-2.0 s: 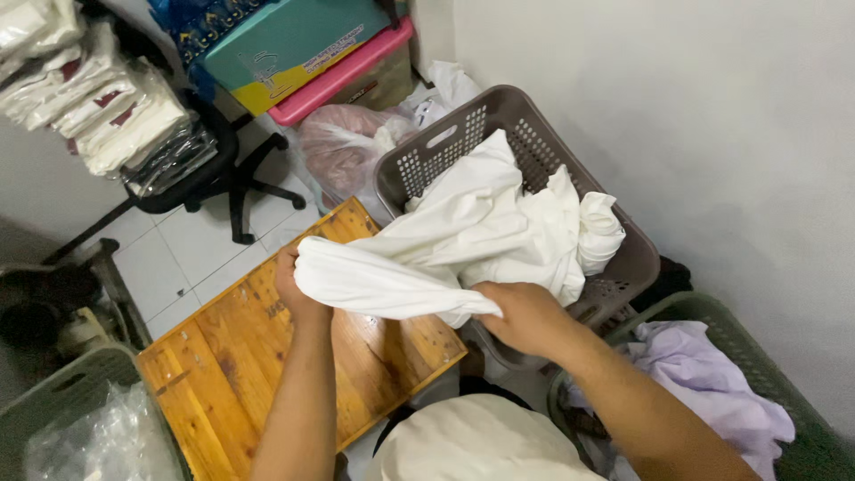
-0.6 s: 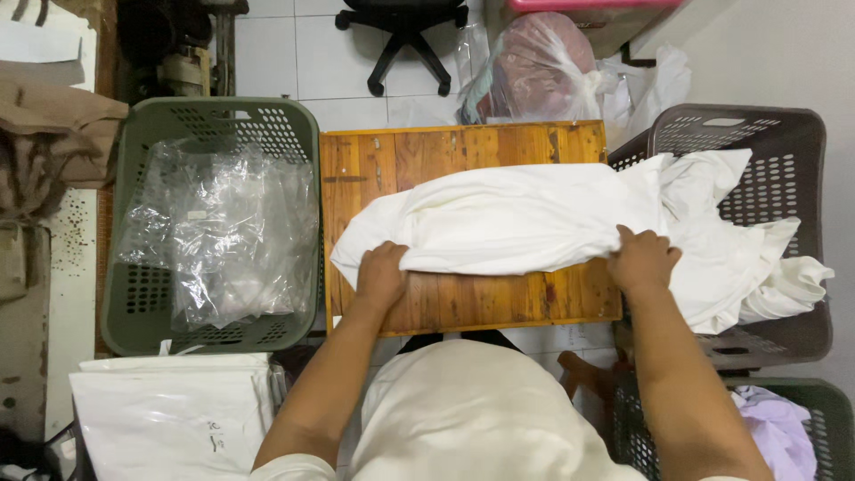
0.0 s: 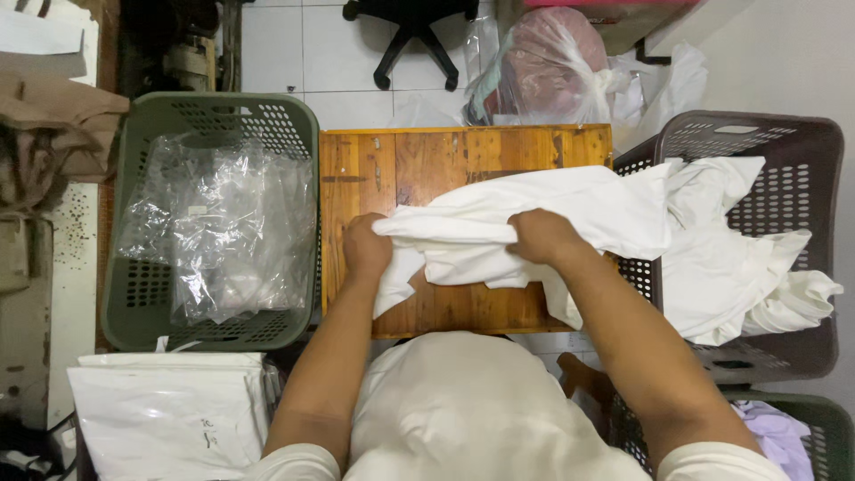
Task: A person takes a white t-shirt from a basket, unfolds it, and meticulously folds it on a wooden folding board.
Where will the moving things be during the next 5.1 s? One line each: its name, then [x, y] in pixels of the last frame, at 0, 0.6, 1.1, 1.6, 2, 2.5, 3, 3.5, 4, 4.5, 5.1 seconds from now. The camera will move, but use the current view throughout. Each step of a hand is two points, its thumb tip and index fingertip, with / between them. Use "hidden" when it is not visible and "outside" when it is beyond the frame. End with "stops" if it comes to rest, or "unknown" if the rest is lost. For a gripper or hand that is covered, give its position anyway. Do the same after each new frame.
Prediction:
white t-shirt: [514, 220] [465, 91] [453, 216] [456, 237] [455, 239] [465, 230] [467, 228] [479, 225] [470, 222] [480, 216] [481, 214]
left hand: [380, 229]/[386, 221] [271, 91]/[273, 60] [383, 305]/[387, 292] [392, 267]/[380, 252] [342, 282]/[344, 272] [335, 288]/[332, 280] [339, 289]/[336, 282] [341, 289]/[340, 281] [391, 267]/[387, 251] [505, 252]/[506, 246] [538, 200]/[543, 209]
right hand: [507, 247]/[510, 230] [628, 75]/[609, 32] [571, 284]/[554, 261] [539, 265]/[559, 265] [576, 252]/[585, 225] [658, 222]/[666, 225] [576, 208]/[570, 189] [632, 195]/[635, 197] [573, 210]/[573, 211] [569, 229]/[575, 231] [560, 254]/[547, 243]

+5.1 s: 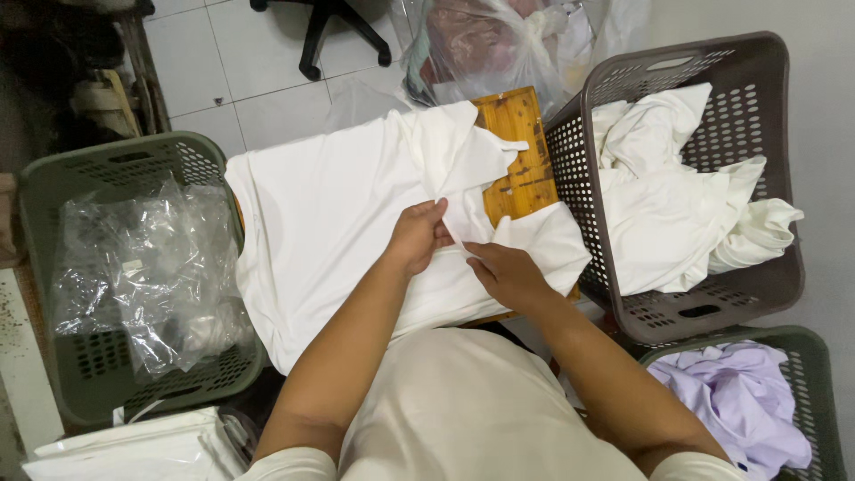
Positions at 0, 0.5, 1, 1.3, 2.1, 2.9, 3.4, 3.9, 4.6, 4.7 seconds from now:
white t-shirt: [387, 230] [384, 228] [415, 228] [414, 236] [394, 232] [377, 219] [384, 208] [389, 204] [375, 209] [377, 208]
left hand: [446, 200]/[457, 206] [423, 201]/[444, 194] [400, 318]/[390, 311] [373, 357]/[357, 331] [308, 345]/[306, 347] [227, 278]/[214, 266] [261, 305]/[234, 305] [220, 297]/[227, 296] [308, 297]/[297, 283] [323, 315]/[288, 280]
right hand: [474, 257]/[462, 246] [474, 249]/[474, 244] [514, 238]/[511, 223] [499, 307]/[490, 293] [521, 260]/[515, 245] [538, 183]/[551, 145] [523, 227]/[564, 216] [545, 213]/[554, 209] [435, 269]/[434, 255] [422, 278]/[414, 254]

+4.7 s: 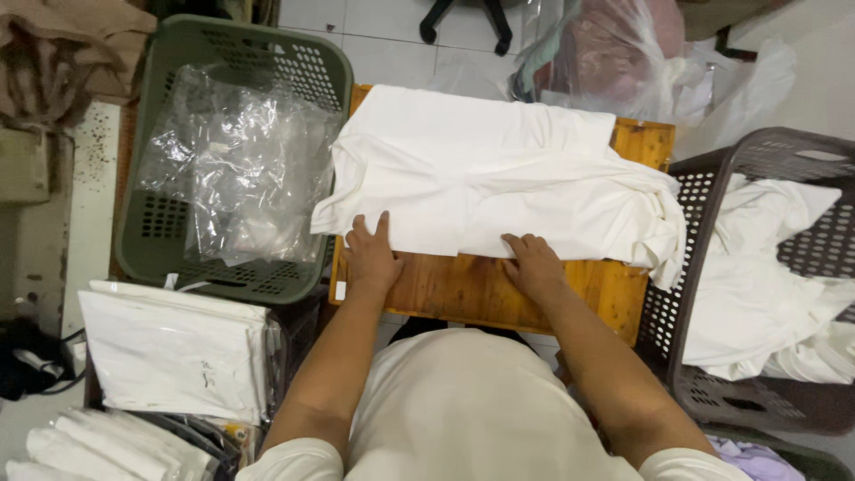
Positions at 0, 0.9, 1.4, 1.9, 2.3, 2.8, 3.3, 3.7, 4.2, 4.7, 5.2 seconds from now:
white t-shirt: [494, 180] [489, 153] [489, 166] [487, 175] [487, 178] [492, 178] [495, 173] [496, 176] [501, 182] [509, 173] [501, 176]
left hand: [402, 261]/[382, 215] [359, 128]/[360, 131] [335, 188]/[328, 181] [305, 200]/[309, 204] [317, 210]/[314, 215] [334, 196]/[326, 199] [335, 165]/[328, 168] [360, 192]/[346, 174] [413, 210]/[413, 210] [392, 179]/[367, 159] [337, 150]/[339, 151]
right hand: [507, 263]/[506, 238] [457, 173]/[458, 172] [489, 220]/[490, 201] [497, 250]/[500, 247] [499, 268]/[502, 267] [575, 204]/[588, 178] [573, 187]/[575, 184] [577, 199]/[580, 195] [587, 206]/[586, 203] [606, 196]/[608, 195] [606, 209]/[610, 203]

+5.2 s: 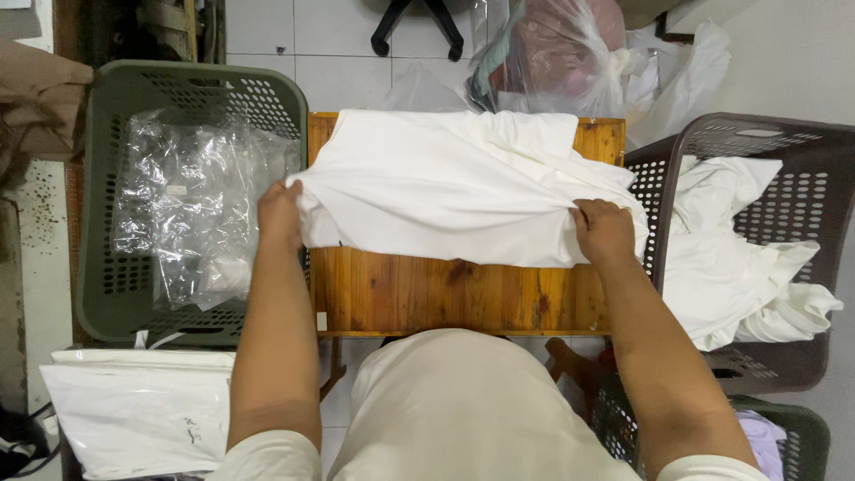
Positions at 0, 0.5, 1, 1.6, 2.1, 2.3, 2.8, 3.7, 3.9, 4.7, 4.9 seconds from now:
white t-shirt: [468, 190] [466, 167] [462, 195] [465, 194] [462, 193] [467, 198] [470, 202] [467, 209] [463, 214] [456, 210] [457, 208]
left hand: [302, 184]/[303, 184] [257, 176]/[256, 175] [302, 263]/[305, 261] [324, 259]/[317, 262] [307, 272]/[306, 269] [305, 280]/[302, 280] [314, 292]/[306, 282] [374, 291]/[353, 278] [359, 291]/[335, 278] [427, 280]/[385, 233] [428, 277]/[383, 234]
right hand: [573, 210]/[576, 203] [599, 194]/[599, 188] [569, 269]/[574, 267] [567, 263]/[612, 263] [583, 261]/[605, 258] [587, 263]/[607, 263] [581, 270]/[604, 268] [578, 280]/[604, 262] [571, 274]/[585, 268] [609, 257]/[607, 244] [619, 252]/[618, 241]

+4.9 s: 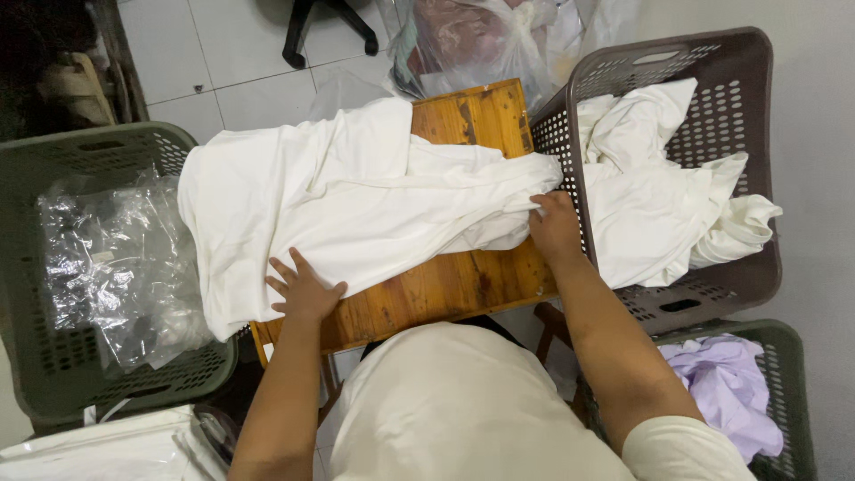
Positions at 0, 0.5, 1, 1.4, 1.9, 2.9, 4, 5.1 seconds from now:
white t-shirt: [358, 207] [357, 211] [354, 205] [373, 201] [371, 204] [368, 212] stops
left hand: [345, 283]/[291, 251] [410, 262]/[411, 256] [388, 245]/[392, 243] [425, 281]/[429, 271] [327, 291]/[287, 273] [371, 297]/[366, 267] [406, 213]/[409, 189] [441, 298]/[443, 293]
right hand: [536, 211]/[533, 199] [494, 260]/[518, 256] [532, 148]/[547, 138] [554, 197]/[576, 190] [505, 218]/[515, 224] [530, 216]/[535, 216] [523, 254]/[529, 259] [524, 271]/[529, 273]

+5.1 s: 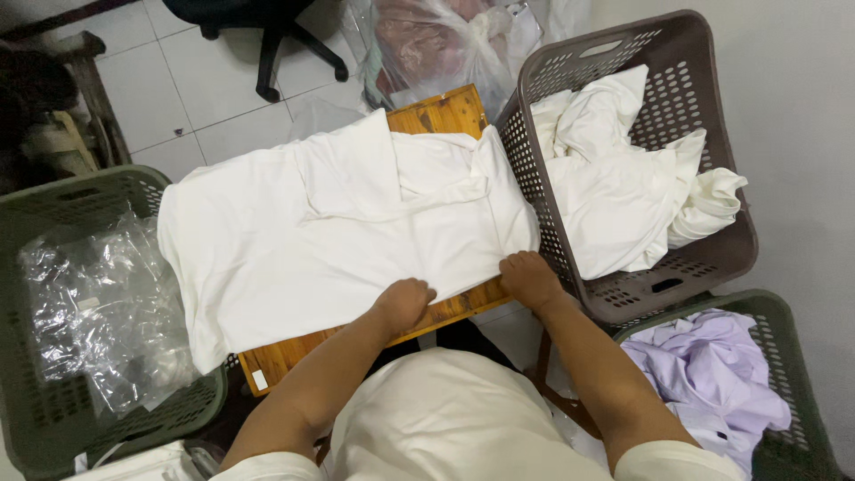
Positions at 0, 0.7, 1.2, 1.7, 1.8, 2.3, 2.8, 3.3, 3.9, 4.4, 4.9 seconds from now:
left hand: [425, 305]/[428, 299] [409, 261]/[413, 224] [413, 263]/[416, 210] [386, 250]/[340, 225] [382, 255]/[334, 233] [341, 260]/[304, 235] [314, 258]/[288, 215] [341, 259]/[339, 216] [342, 261]/[339, 215] [341, 259]/[336, 211] [343, 258]/[335, 208]
right hand: [504, 269]/[509, 270] [528, 240]/[540, 251] [551, 263]/[546, 275] [528, 242]/[535, 239] [531, 242]/[536, 243] [479, 219]/[464, 182] [442, 213]/[456, 206] [433, 174]/[429, 137] [470, 117]/[484, 124] [447, 145]/[425, 122] [448, 128]/[450, 126]

